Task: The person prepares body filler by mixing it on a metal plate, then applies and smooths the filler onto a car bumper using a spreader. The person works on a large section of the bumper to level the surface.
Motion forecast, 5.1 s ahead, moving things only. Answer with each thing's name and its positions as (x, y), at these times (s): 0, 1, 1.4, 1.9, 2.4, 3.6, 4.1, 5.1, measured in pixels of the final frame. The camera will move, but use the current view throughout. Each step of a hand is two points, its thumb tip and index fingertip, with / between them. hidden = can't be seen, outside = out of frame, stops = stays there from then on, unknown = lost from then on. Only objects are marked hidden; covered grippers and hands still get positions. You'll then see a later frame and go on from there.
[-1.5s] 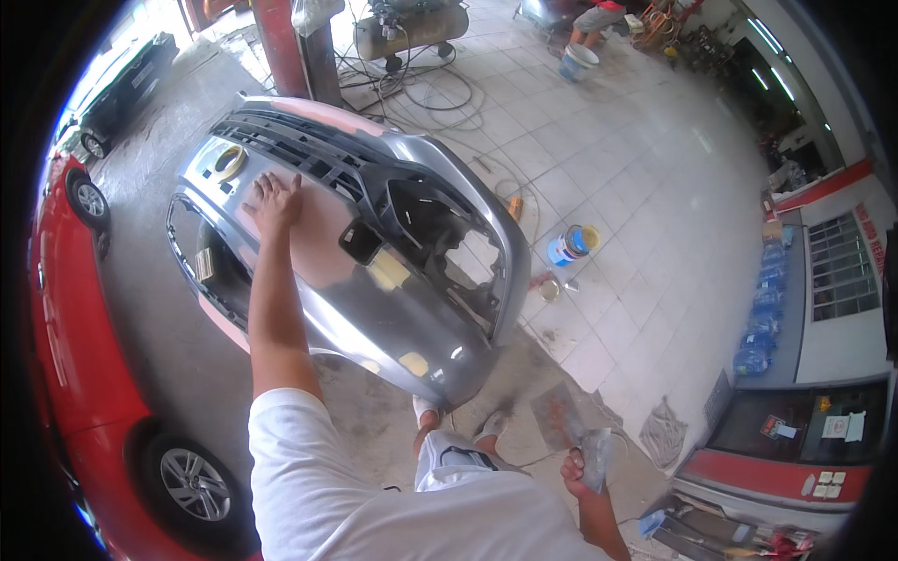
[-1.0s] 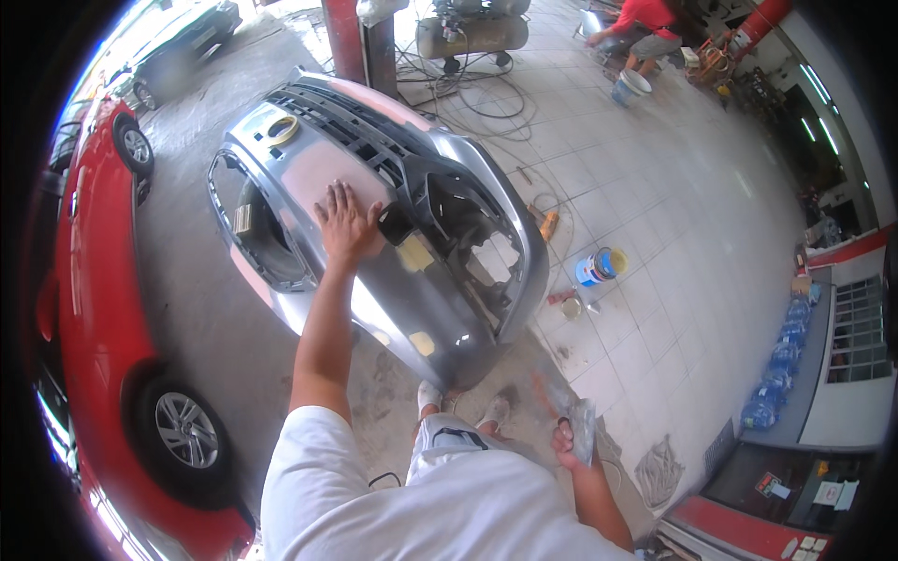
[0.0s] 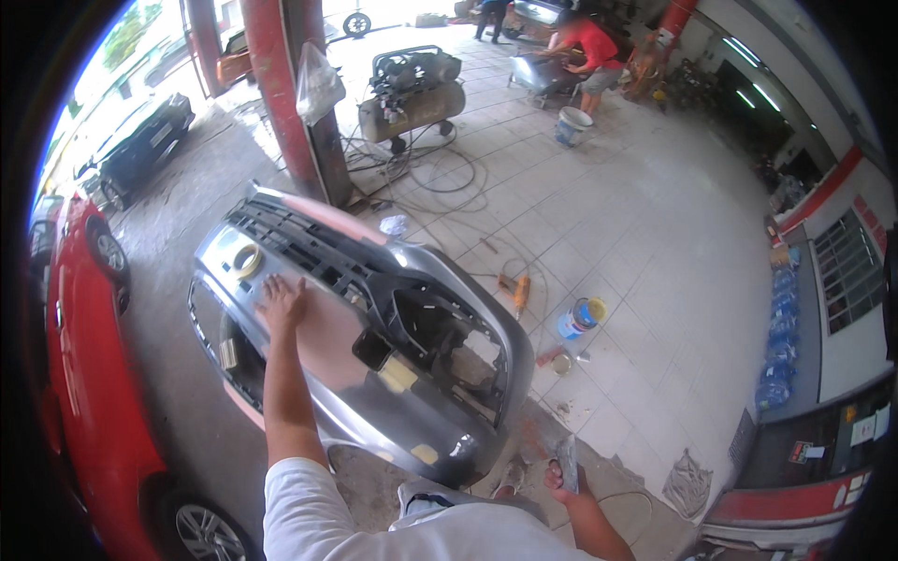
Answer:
gray metal mixing plate: (567, 463) (584, 447) (580, 449) (590, 478) (615, 494) (668, 446) (687, 392) (692, 364)
red-stained metal spreader: (537, 432) (548, 420) (548, 416) (561, 441) (578, 461) (703, 491) (688, 426) (698, 325)
left hand: (302, 280)/(274, 275) (346, 338)/(309, 325) (342, 310)/(308, 296) (348, 305)/(320, 287) (540, 484)/(553, 460) (689, 425)/(686, 422) (696, 368)/(690, 366) (703, 359)/(699, 364)
right hand: (565, 453)/(560, 461) (577, 435)/(574, 448) (575, 438)/(569, 450) (586, 465)/(579, 476) (610, 478)/(605, 489) (714, 467)/(705, 469) (692, 398)/(682, 414) (705, 338)/(701, 340)

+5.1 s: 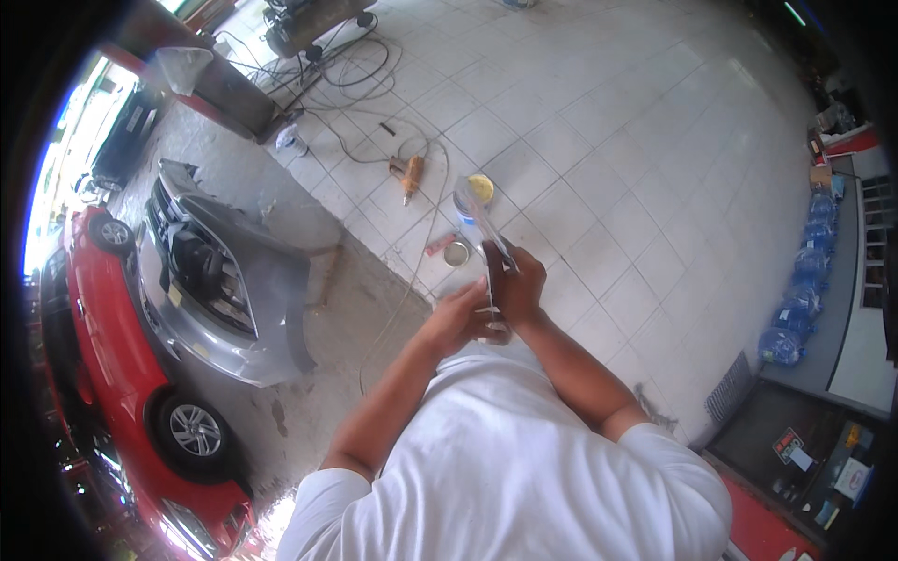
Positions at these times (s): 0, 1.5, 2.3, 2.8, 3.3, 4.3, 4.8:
gray metal mixing plate: (460, 288) hidden (429, 227) (474, 216) (473, 209) (472, 207) (440, 229)
red-stained metal spreader: (478, 220) (521, 186) (474, 175) (466, 184) (473, 178) (489, 179) (499, 167)
left hand: (485, 283)/(499, 289) (541, 370)/(543, 380) (435, 222)/(437, 219) (474, 216)/(482, 208) (473, 211)/(483, 201) (474, 208)/(484, 200) (445, 228)/(439, 227)
right hand: (491, 246)/(497, 247) (534, 185)/(512, 180) (491, 173)/(477, 171) (478, 171)/(468, 182) (483, 172)/(471, 178) (485, 176)/(480, 173) (499, 166)/(492, 159)

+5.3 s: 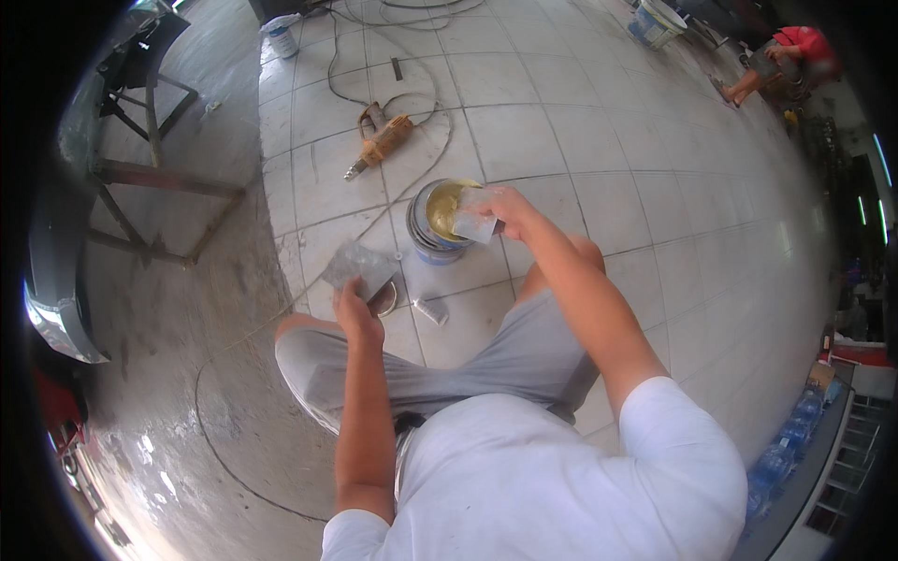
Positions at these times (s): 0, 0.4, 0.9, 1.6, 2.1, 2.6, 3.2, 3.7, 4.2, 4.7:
gray metal mixing plate: (359, 271) (361, 277) (368, 264) (441, 204) (414, 214) (388, 226) (409, 230) (352, 237) (407, 214) (416, 219)
red-stained metal spreader: (476, 215) (477, 215) (516, 199) (514, 218) (474, 217) (496, 189) (470, 235) (542, 187) (506, 253) (507, 249)
left hand: (355, 279)/(352, 271) (357, 285)/(355, 276) (360, 264)/(358, 256) (407, 209)/(419, 194) (380, 220)/(388, 197) (363, 235)/(369, 215) (380, 240)/(391, 220) (327, 254)/(332, 235) (372, 224)/(385, 199) (381, 231)/(392, 205)
right hand: (476, 210)/(471, 198) (483, 211)/(476, 197) (520, 196)/(513, 176) (528, 235)/(505, 212) (500, 265)/(455, 250) (531, 239)/(502, 194) (506, 284)/(480, 230) (563, 195)/(563, 160) (508, 245)/(498, 253) (518, 238)/(512, 230)

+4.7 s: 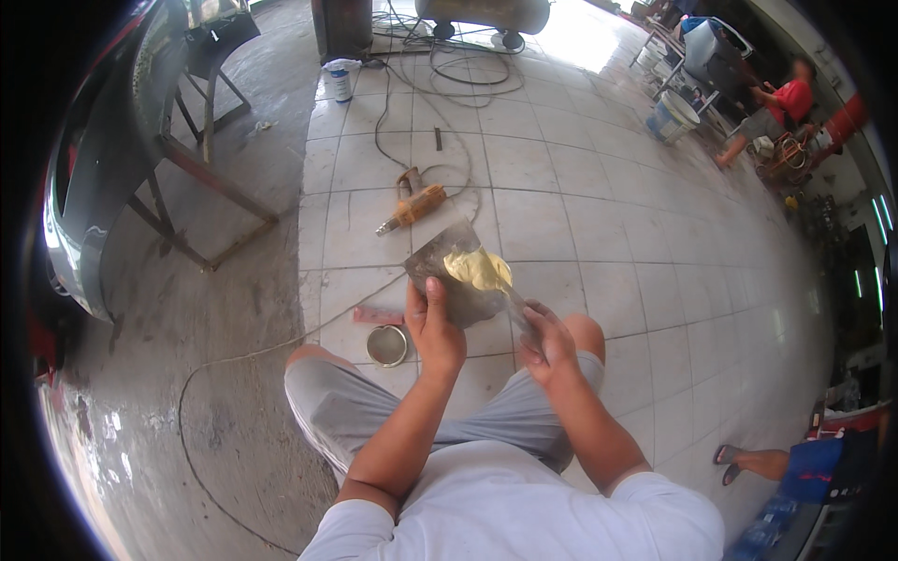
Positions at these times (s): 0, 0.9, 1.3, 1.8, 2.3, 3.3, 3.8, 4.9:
gray metal mixing plate: (456, 275) (439, 279) (411, 293) (412, 312) (423, 321) (396, 315) (408, 302) (401, 280)
red-stained metal spreader: (521, 317) (508, 314) (531, 292) (499, 319) (486, 286) (490, 284) (462, 311) (478, 338)
left hand: (427, 278)/(437, 260) (409, 285)/(421, 269) (375, 293)/(388, 287) (389, 308)/(392, 295) (409, 317)/(413, 307) (380, 311)/(388, 301) (395, 308)/(398, 299) (390, 289)/(396, 277)
right hand: (531, 307)/(527, 301) (524, 312)/(523, 309) (539, 303)/(547, 283) (497, 337)/(504, 313) (496, 326)/(465, 304) (495, 326)/(463, 316) (469, 356)/(433, 350) (494, 375)/(463, 368)

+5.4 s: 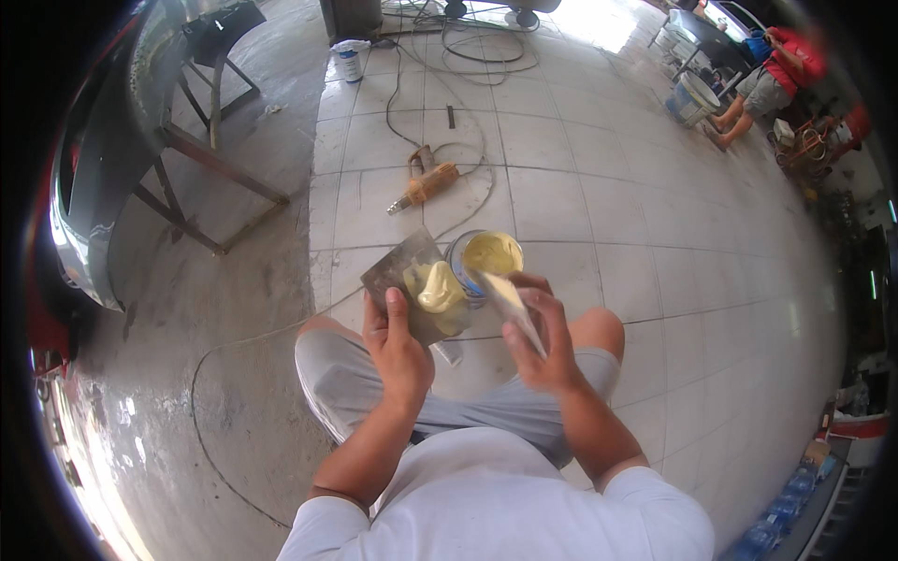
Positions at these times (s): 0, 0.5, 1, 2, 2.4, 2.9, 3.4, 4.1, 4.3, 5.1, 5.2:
gray metal mixing plate: (417, 289) (398, 305) (347, 325) (400, 303) (432, 292) (444, 293) (447, 302) (365, 308) (312, 324) (84, 289) (51, 335)
red-stained metal spreader: (511, 310) (482, 274) (389, 309) (447, 302) (482, 296) (488, 297) (490, 307) (412, 300) (349, 297) (154, 260) (114, 280)
small silver hardener tube: (448, 352) (448, 352) (452, 322) (461, 265) (463, 265) (471, 263) (476, 273) (478, 295) (449, 339) (454, 309) (454, 309)
left hand: (389, 290)/(400, 276) (366, 305)/(387, 288) (320, 322)/(334, 317) (375, 296)/(389, 295) (410, 276)/(427, 278) (421, 275)/(442, 281) (425, 284)/(446, 290) (341, 300)/(355, 295) (286, 318)/(300, 306) unknown
right hand: (508, 324)/(507, 289) (475, 297)/(483, 269) (401, 360)/(387, 343) (478, 276)/(481, 271) (487, 265)/(485, 262) (507, 264)/(500, 264) (508, 273)/(500, 274) (479, 307)/(478, 294) (454, 347)/(452, 338) unknown

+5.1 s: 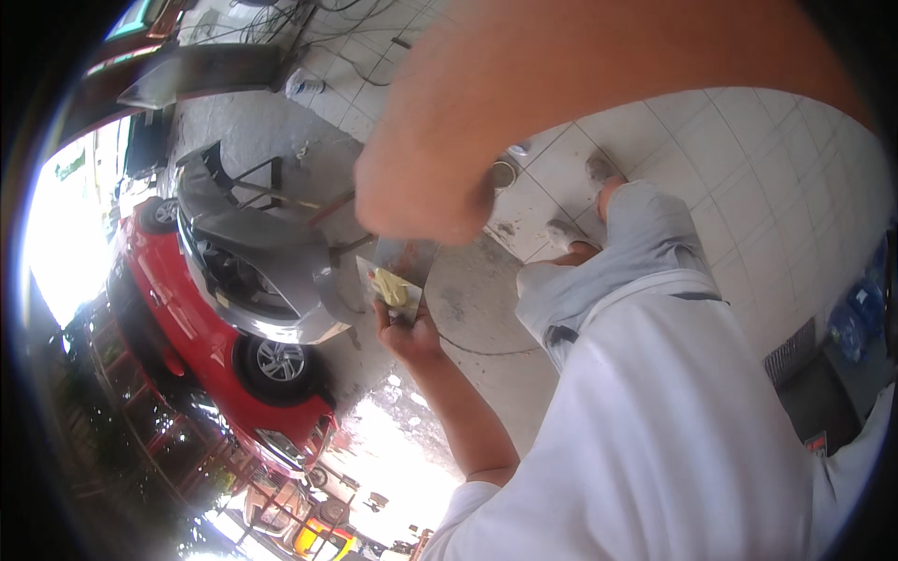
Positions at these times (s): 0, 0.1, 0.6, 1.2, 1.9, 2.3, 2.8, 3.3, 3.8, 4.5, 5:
gray metal mixing plate: (390, 290) (392, 311) (401, 381) (362, 462) (291, 453) (292, 446) (279, 461) (284, 468) (302, 459) (289, 459) (280, 471)
red-stained metal spreader: (404, 258) (403, 271) (399, 359) (338, 424) (291, 433) (288, 444) (287, 447) (295, 468) (285, 445) (276, 434) (293, 458)
left hand: (374, 307)/(377, 285) (370, 325)/(371, 300) (387, 402)/(388, 375) (358, 473)/(353, 456) (290, 457)/(291, 451) (293, 456)/(291, 448) (280, 466)/(277, 459) (285, 472)/(281, 466) (299, 461)/(295, 455) (286, 462)/(285, 454) (280, 473)/(278, 469)
right hand: (464, 246)/(438, 236) (444, 296)/(422, 277) (432, 389)/(417, 334) (356, 421)/(331, 428) (312, 438)/(306, 451) (304, 442)/(287, 458) (305, 450)/(301, 463) (317, 470)/(304, 484) (306, 448)/(295, 457) (297, 435)/(285, 448) (309, 461)/(302, 471)

